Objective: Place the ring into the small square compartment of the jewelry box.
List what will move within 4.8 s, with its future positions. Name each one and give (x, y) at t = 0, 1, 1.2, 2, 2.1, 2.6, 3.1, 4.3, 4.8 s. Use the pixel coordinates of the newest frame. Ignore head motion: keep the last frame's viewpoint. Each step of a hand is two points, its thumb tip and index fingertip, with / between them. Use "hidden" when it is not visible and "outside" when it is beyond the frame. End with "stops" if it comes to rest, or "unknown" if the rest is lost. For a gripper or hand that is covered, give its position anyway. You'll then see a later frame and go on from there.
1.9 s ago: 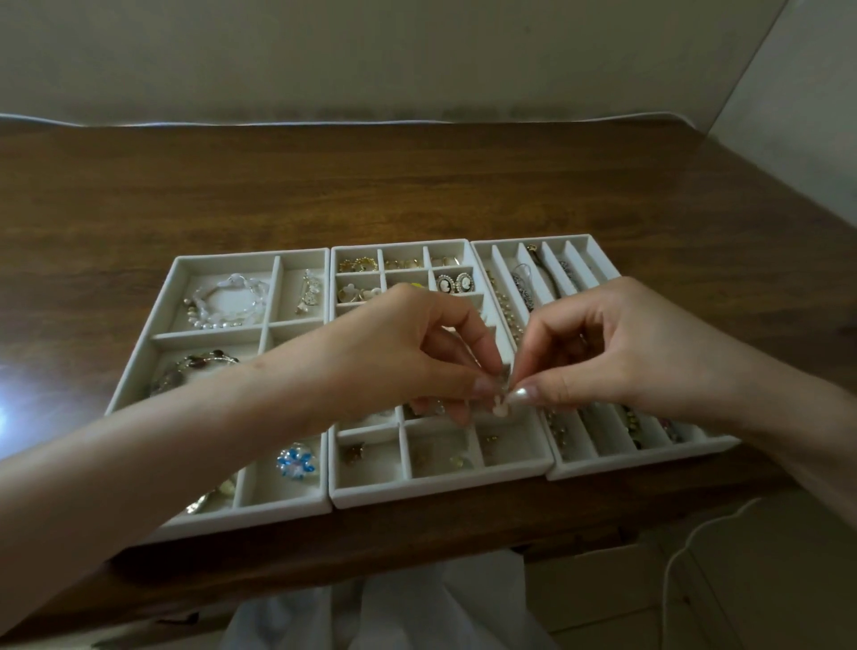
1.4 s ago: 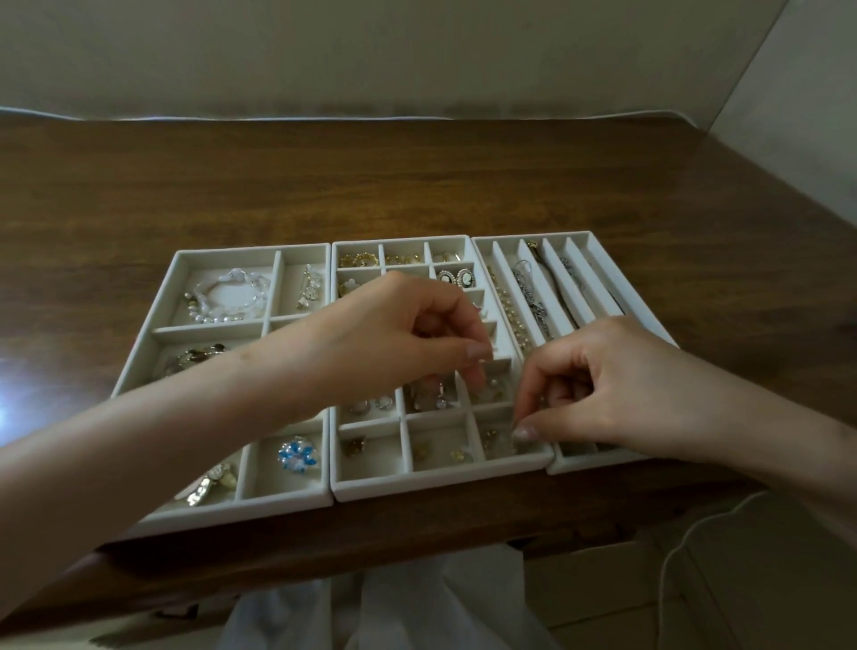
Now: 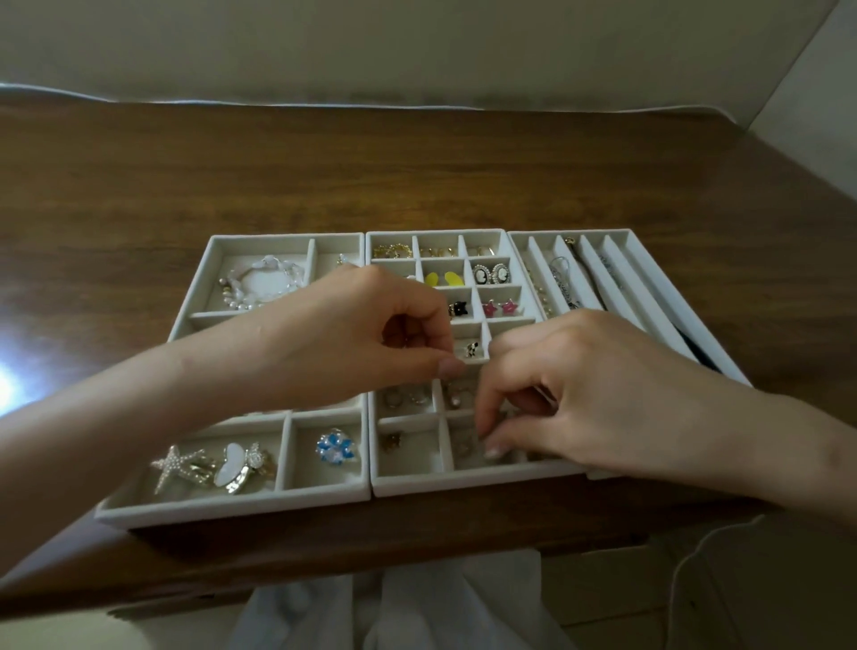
left hand: (475, 370)/(458, 372) (475, 375)/(453, 384) (480, 382)/(462, 390) (475, 431)/(477, 419) (491, 427)/(494, 412) (499, 414)/(489, 405) (483, 359)/(462, 362) (470, 362)/(451, 376) (441, 365)/(426, 376)
right hand: (474, 462)/(474, 446) (469, 445)/(462, 428) (466, 426)/(458, 420) (496, 435)/(489, 430) (495, 433)/(490, 430) (483, 438)/(472, 429) (473, 426)/(472, 437) (465, 425)/(466, 424) (462, 413)/(457, 411)

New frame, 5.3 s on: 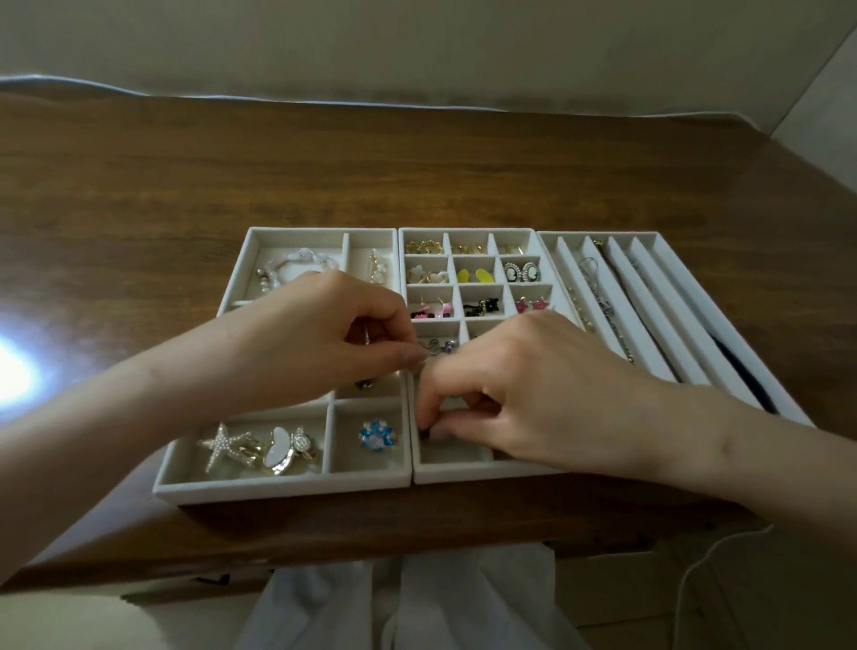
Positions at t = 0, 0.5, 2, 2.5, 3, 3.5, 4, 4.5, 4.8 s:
small dark metal stud earring: (426, 433) (456, 427) hidden (458, 435) (453, 447) (461, 454) (458, 454) (453, 445) (453, 448)
left hand: (429, 357)/(426, 369) (440, 391)/(442, 382) (435, 357)/(433, 366) stops
right hand: (433, 440)/(422, 435) (446, 415)/(448, 409) (439, 466)/(433, 468) (459, 445)/(456, 437) (425, 433)/(433, 435) (431, 424)/(441, 415) (431, 440)/(428, 433) (429, 432)/(431, 427) (455, 419)/(443, 414)

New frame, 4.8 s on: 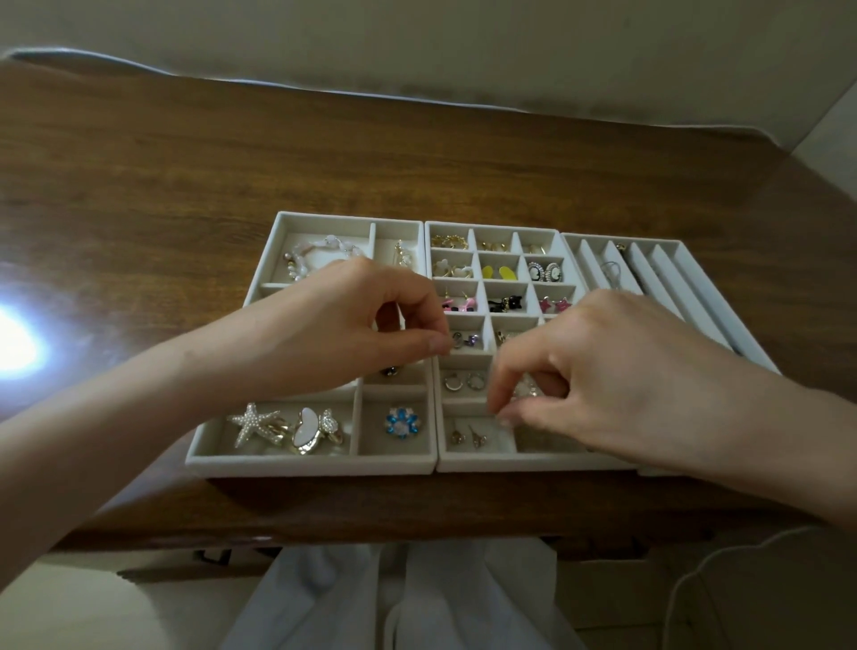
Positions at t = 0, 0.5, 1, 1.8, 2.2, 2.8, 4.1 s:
white jewelry tray with large compartments: (332, 331) (332, 331) (332, 331) (332, 331) (332, 331) (331, 318) (345, 119)
white jewelry tray with small square compartments: (512, 335) (512, 335) (512, 335) (512, 335) (512, 335) (507, 323) (448, 131)
white jewelry tray with long slots: (679, 342) (679, 342) (679, 342) (679, 342) (679, 342) (678, 327) (543, 136)
left hand: (462, 348)/(459, 357) (451, 344)/(450, 351) (436, 340)/(433, 346) (458, 454)/(429, 458) (445, 443)/(441, 436) (447, 418)/(435, 429) (393, 160)/(401, 154)
right hand: (482, 410)/(469, 405) (454, 416)/(455, 417) (485, 394)/(494, 391) (691, 466)/(683, 434) (620, 462)/(627, 455) (601, 459)/(617, 446) (492, 176)/(500, 168)

